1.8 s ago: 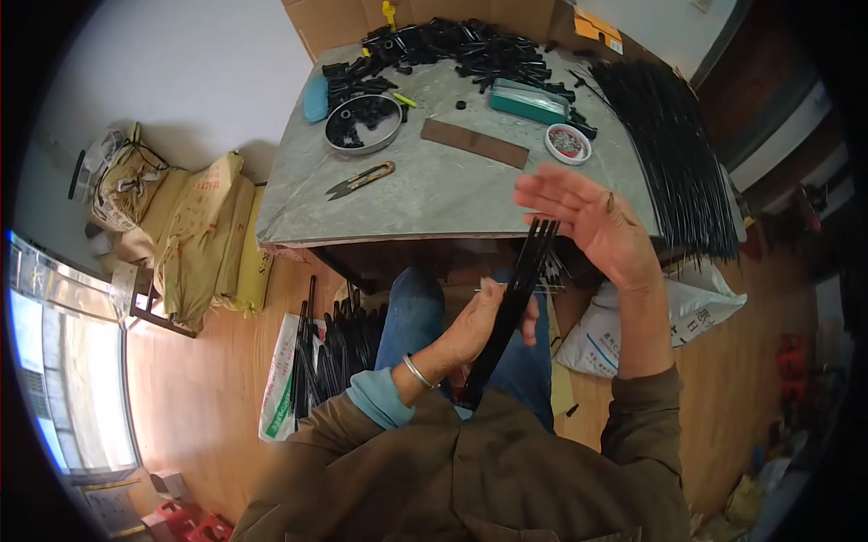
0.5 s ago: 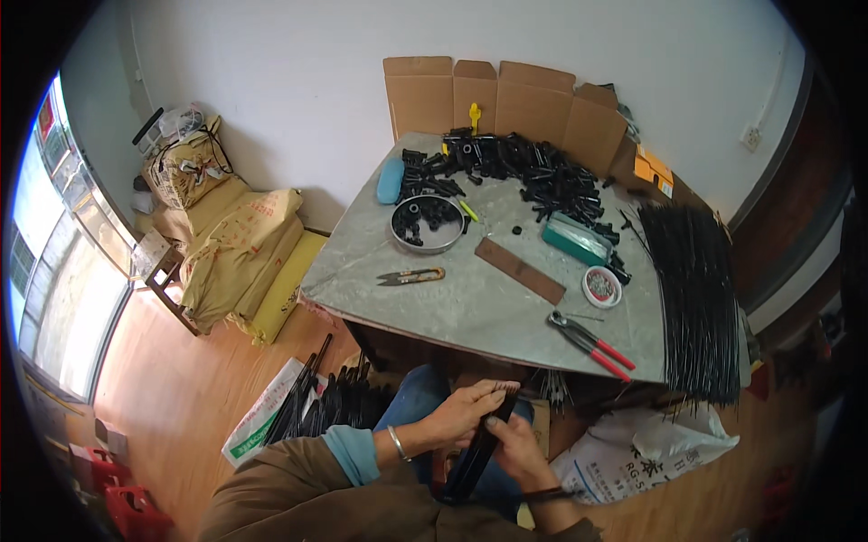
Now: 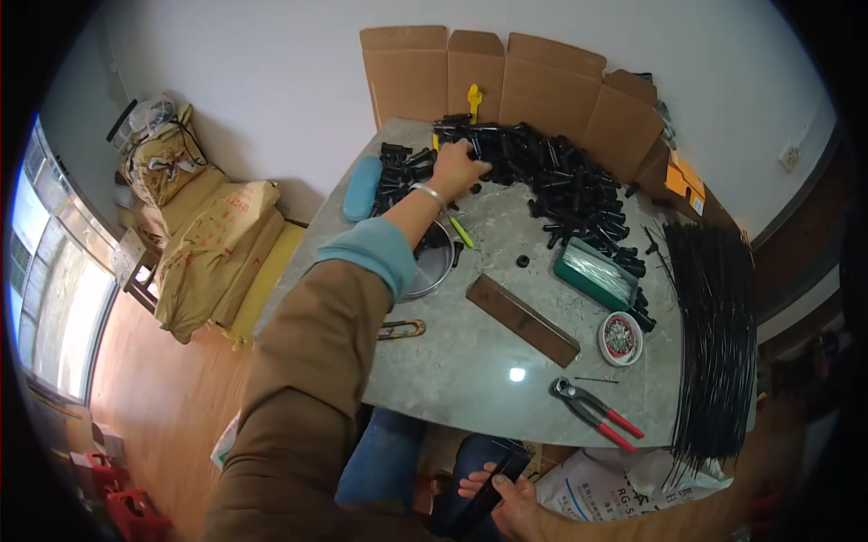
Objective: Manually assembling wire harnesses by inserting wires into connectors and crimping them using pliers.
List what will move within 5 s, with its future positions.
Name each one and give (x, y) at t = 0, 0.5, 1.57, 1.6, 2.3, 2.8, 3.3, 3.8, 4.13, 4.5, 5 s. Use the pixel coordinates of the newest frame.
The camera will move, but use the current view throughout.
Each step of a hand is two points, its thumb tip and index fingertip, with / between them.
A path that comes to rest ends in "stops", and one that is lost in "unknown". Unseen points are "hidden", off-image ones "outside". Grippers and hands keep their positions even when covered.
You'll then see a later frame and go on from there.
bundle of black ribs threaded with wire: (484, 499) (498, 490) (451, 533) (449, 535) (453, 536) stops
black plastic tubular connector: hidden hidden (437, 457) (436, 454) (459, 453) (459, 452) (455, 450) (457, 449) (453, 449) (452, 452) (444, 463)
left hand: (488, 166)/(477, 155) (486, 180)/(466, 172) (457, 450)/(466, 451) (455, 448)/(465, 452) (483, 455)/(494, 453) (484, 459)/(493, 449) (485, 463)/(489, 448) (489, 464)/(491, 449) (485, 465)/(483, 453) (484, 468)/(484, 457) (476, 475)/(467, 472)
right hand: (496, 477)/(485, 468) (505, 473)/(492, 466) (467, 499)/(459, 494) (464, 501)/(457, 495) (473, 504)/(462, 502) (473, 504)/(462, 501) (473, 502)/(462, 501) (475, 502)/(464, 500) (470, 500)/(463, 493) (467, 502)/(464, 493) (468, 503)/(471, 489)

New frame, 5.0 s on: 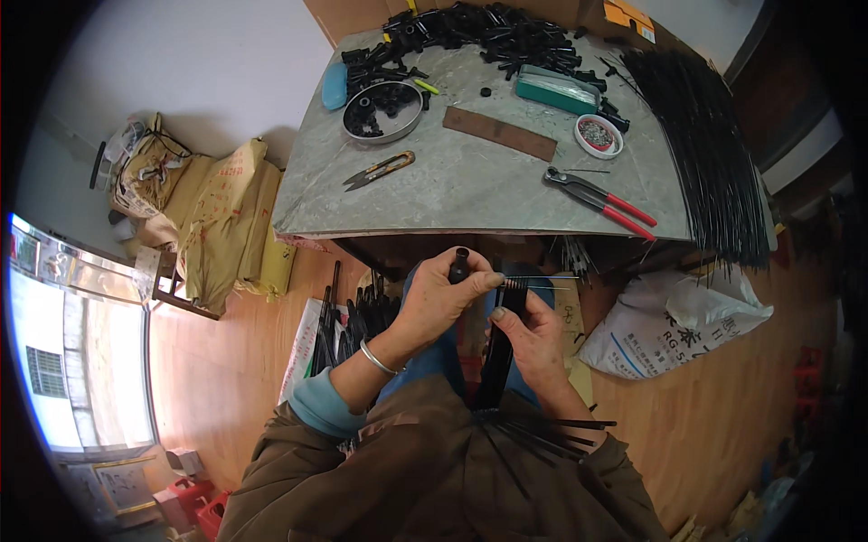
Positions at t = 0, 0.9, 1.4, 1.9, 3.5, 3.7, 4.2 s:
black plastic tubular connector: (460, 267) (456, 274) (455, 279) (458, 283) (498, 237) (499, 239) (496, 244)
left hand: (492, 270)/(486, 275) (491, 281)/(492, 273) (484, 286)/(492, 275) (493, 295)/(498, 280) (504, 233)/(516, 229) (505, 237)/(519, 230) (501, 243)/(515, 237)
right hand: (497, 310)/(496, 297) (493, 308)/(484, 306) (497, 307)/(482, 316) (487, 308)/(491, 289) (491, 295)/(494, 292) (491, 293)/(498, 296) unknown

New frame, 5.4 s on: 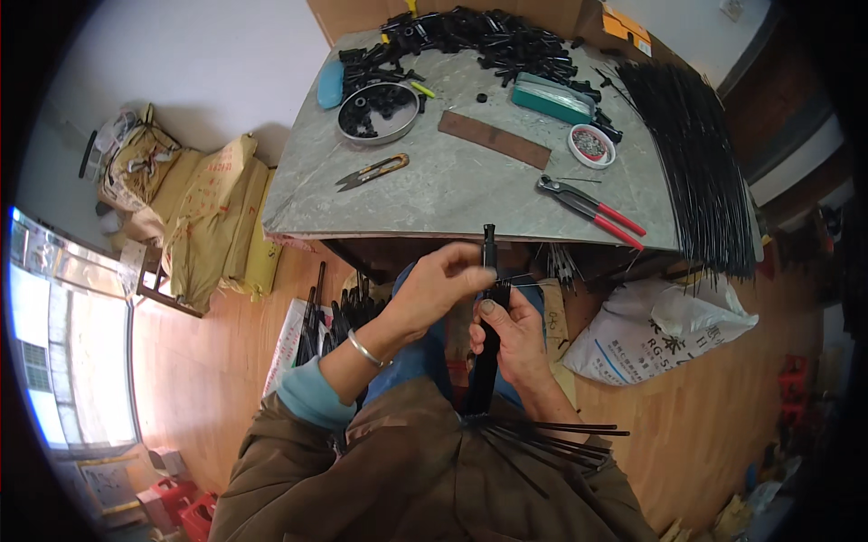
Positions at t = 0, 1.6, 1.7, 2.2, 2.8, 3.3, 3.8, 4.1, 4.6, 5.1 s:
bundle of black ribs threaded with wire: (486, 359) (488, 359) (488, 360) (489, 359) (487, 361) (492, 365) (504, 346) (475, 333) stops
black plastic tubular connector: (488, 252) (491, 261) (490, 261) (493, 258) (494, 262) (501, 268) (520, 246) (507, 230) (501, 234) (496, 236)
left hand: (485, 269)/(488, 263) (487, 296)/(493, 273) (487, 296)/(493, 273) (487, 293)/(492, 272) (487, 300)/(496, 275) (492, 303)/(501, 282) (515, 404)/(534, 341) (499, 267)/(493, 245) (497, 272)/(496, 250) (488, 272)/(485, 251)
right hand: (486, 301)/(482, 295) (484, 314)/(479, 313) (484, 314)/(479, 314) (480, 318)/(481, 321) (486, 313)/(484, 319) (497, 318)/(482, 306) (505, 289)/(500, 283) (490, 272)/(497, 250) (489, 285)/(497, 287) (484, 288)/(487, 298)

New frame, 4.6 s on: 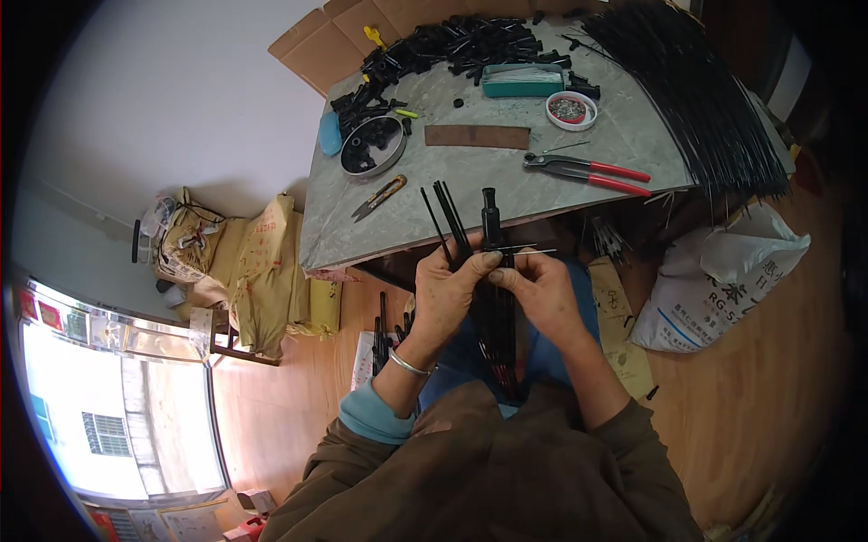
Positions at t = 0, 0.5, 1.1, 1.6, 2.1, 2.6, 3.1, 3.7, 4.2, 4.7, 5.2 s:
black plastic tubular connector: (491, 221) (485, 224) (484, 229) (483, 226) (487, 229) (469, 228) (466, 231) (461, 230) (460, 231) stops
left hand: (492, 256)/(490, 237) (482, 258)/(478, 240) (483, 266)/(479, 245) (484, 266)/(479, 246) (484, 267)/(479, 246) (474, 264)/(469, 247) (467, 267)/(464, 249) (468, 263)/(463, 246) (464, 264)/(467, 248) (469, 266)/(470, 251) (470, 271)/(476, 253)
right hand: (494, 271)/(507, 272) (488, 275)/(496, 284) (490, 280)/(494, 284) (488, 274)/(494, 283) (494, 274)/(497, 281) (481, 278)/(483, 281) (480, 271)/(487, 283) (471, 275)/(476, 285) (474, 280)/(470, 279) (478, 279)/(484, 288) (475, 287)/(493, 295)

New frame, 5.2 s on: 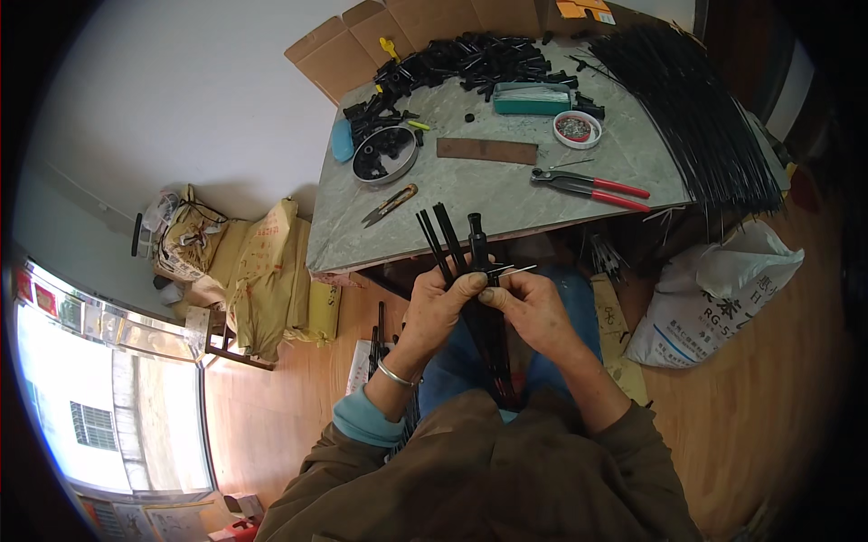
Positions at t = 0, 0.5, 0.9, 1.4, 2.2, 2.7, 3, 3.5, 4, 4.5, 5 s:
bundle of black ribs threaded with wire: (486, 331) (485, 329) (484, 329) (486, 327) (486, 327) (487, 322) (491, 320) (491, 323) (493, 315) (485, 301) (486, 307)
red-handled pliers: (590, 187) (590, 187) (590, 187) (590, 187) (590, 187) (590, 187) (590, 187) (590, 187) (590, 187) (586, 176) (559, 277)
left hand: (481, 276)/(487, 260) (479, 274)/(487, 260) (479, 275)/(483, 259) (475, 268)/(483, 254) (473, 267)/(499, 261) (476, 259)/(504, 266) (479, 258)/(499, 262) (479, 259)/(496, 267) (489, 264)/(498, 268) (483, 252)/(494, 266) (489, 256)/(502, 267)
right hand: (485, 292)/(501, 302) (487, 286)/(497, 297) (479, 289)/(493, 297) (483, 291)/(504, 301) (481, 288)/(488, 273) (480, 287)/(481, 271) (495, 270)/(505, 252) (504, 273)/(507, 276) (527, 265)/(529, 278) (600, 194)/(610, 187) (593, 291)/(591, 273)

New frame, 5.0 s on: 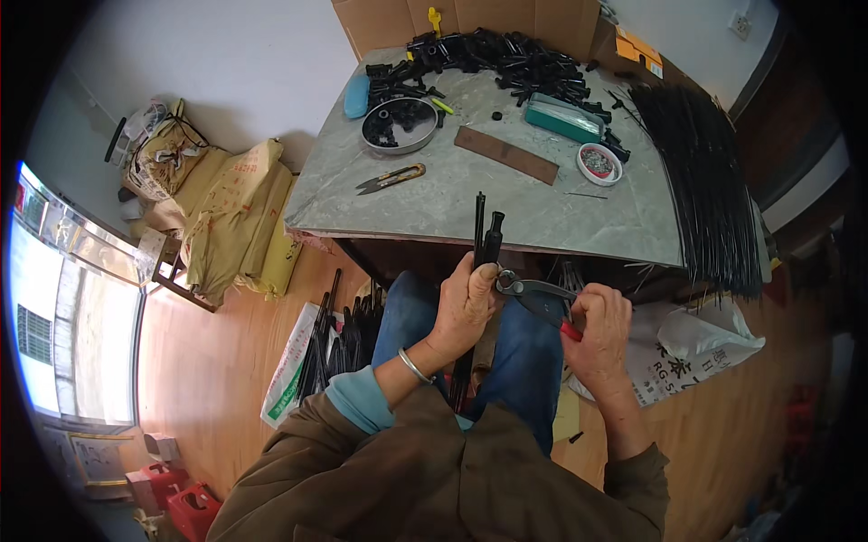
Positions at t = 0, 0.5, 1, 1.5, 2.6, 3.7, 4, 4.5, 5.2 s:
black plastic tubular connector: (494, 238) (507, 251) (510, 252) (505, 247) (502, 251) (508, 252) (515, 255) (522, 260) (498, 243)
red-handled pliers: (548, 302) (547, 351) (545, 354) (543, 337) (538, 344) (554, 341) (558, 349) (561, 351) (566, 323)
left hand: (492, 264)/(495, 276) (504, 277)/(498, 281) (493, 274)/(507, 287) (490, 269)/(500, 278) (481, 270)/(500, 290) (484, 264)/(499, 291) (494, 270)/(513, 293) (495, 269)/(514, 303) (495, 263)/(506, 285)
right hand: (575, 323)/(582, 308) (555, 378)/(565, 367) (546, 386)/(546, 378) (552, 365)/(554, 352) (536, 367)/(533, 382) (549, 365)/(575, 393) (556, 378)/(582, 396) (561, 378)/(587, 395) (575, 352)/(589, 335)

